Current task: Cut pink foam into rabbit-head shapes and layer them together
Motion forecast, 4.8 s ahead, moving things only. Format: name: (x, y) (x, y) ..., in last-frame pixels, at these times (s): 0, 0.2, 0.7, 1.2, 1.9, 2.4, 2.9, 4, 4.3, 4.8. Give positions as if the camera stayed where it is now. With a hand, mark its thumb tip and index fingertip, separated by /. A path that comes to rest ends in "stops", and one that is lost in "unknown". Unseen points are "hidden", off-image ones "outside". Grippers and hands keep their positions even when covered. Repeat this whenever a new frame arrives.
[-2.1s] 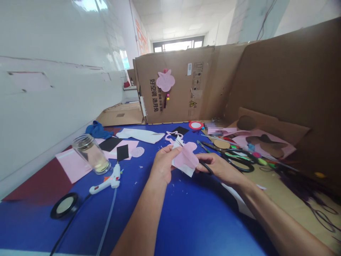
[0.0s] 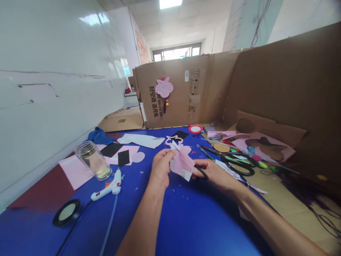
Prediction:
right hand: (190, 170)/(189, 175) (190, 171)/(190, 176) (187, 171)/(191, 177) (187, 170)/(189, 177) (187, 174)/(190, 177) (186, 174)/(191, 178) (185, 172)/(190, 178) (182, 172)/(188, 179) stops

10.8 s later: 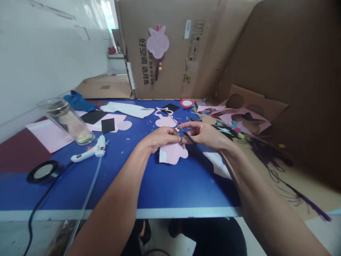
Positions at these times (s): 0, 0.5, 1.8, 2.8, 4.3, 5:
black-handled scissors: (188, 137) (200, 113) (181, 121) (176, 124) (178, 121) (178, 121)
pink rabbit-head foam with white backing: (173, 150) (178, 125) (159, 114) (155, 114) (161, 115) (161, 115)
left hand: (185, 140)/(181, 140) (169, 119)/(173, 123) (155, 110)/(158, 107) (152, 110)/(156, 107) (159, 113)/(164, 110) (159, 114)/(164, 111)
right hand: (182, 142)/(177, 129) (191, 119)/(194, 111) (180, 124)/(174, 124) (176, 126)/(168, 128) (178, 121)/(175, 130) (178, 121)/(174, 130)

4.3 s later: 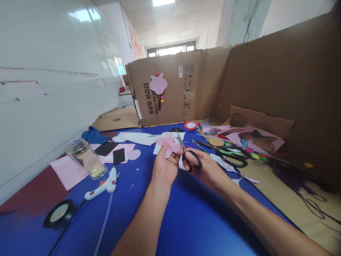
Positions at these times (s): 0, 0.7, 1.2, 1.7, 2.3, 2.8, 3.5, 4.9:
black-handled scissors: (185, 151) (185, 151) (185, 151) (186, 151) (190, 155) (194, 157) stops
pink rabbit-head foam with white backing: (169, 144) (169, 144) (169, 145) (166, 144) (162, 143) (165, 145) stops
right hand: (185, 153)/(183, 160) (185, 153)/(183, 160) (185, 153)/(184, 161) (187, 153)/(181, 156) (189, 161)/(182, 159) (194, 163)/(188, 161) stops

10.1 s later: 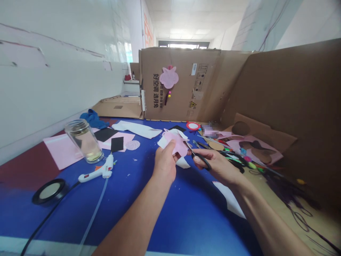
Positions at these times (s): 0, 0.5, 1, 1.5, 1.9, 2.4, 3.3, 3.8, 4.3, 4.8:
black-handled scissors: (194, 154) (194, 153) (198, 153) (197, 156) (195, 157) (195, 160) (192, 159) (190, 158) stops
pink rabbit-head foam with white backing: (174, 143) (174, 143) (176, 144) (179, 150) (176, 152) stops
left hand: (176, 139)/(177, 137) (177, 139)/(177, 137) (172, 135)/(174, 134) (181, 142)/(179, 142) (181, 144)/(178, 142) (179, 145)/(178, 145) (178, 144)/(177, 143) (178, 144)/(175, 143) stops
right hand: (192, 158)/(188, 160) (193, 158)/(188, 159) (198, 157)/(195, 162) (197, 161)/(196, 167) (196, 164)/(193, 168) (195, 165)/(188, 167) (192, 164)/(191, 168) (191, 163)/(188, 167) (189, 162)/(190, 169) (188, 162)/(191, 171)

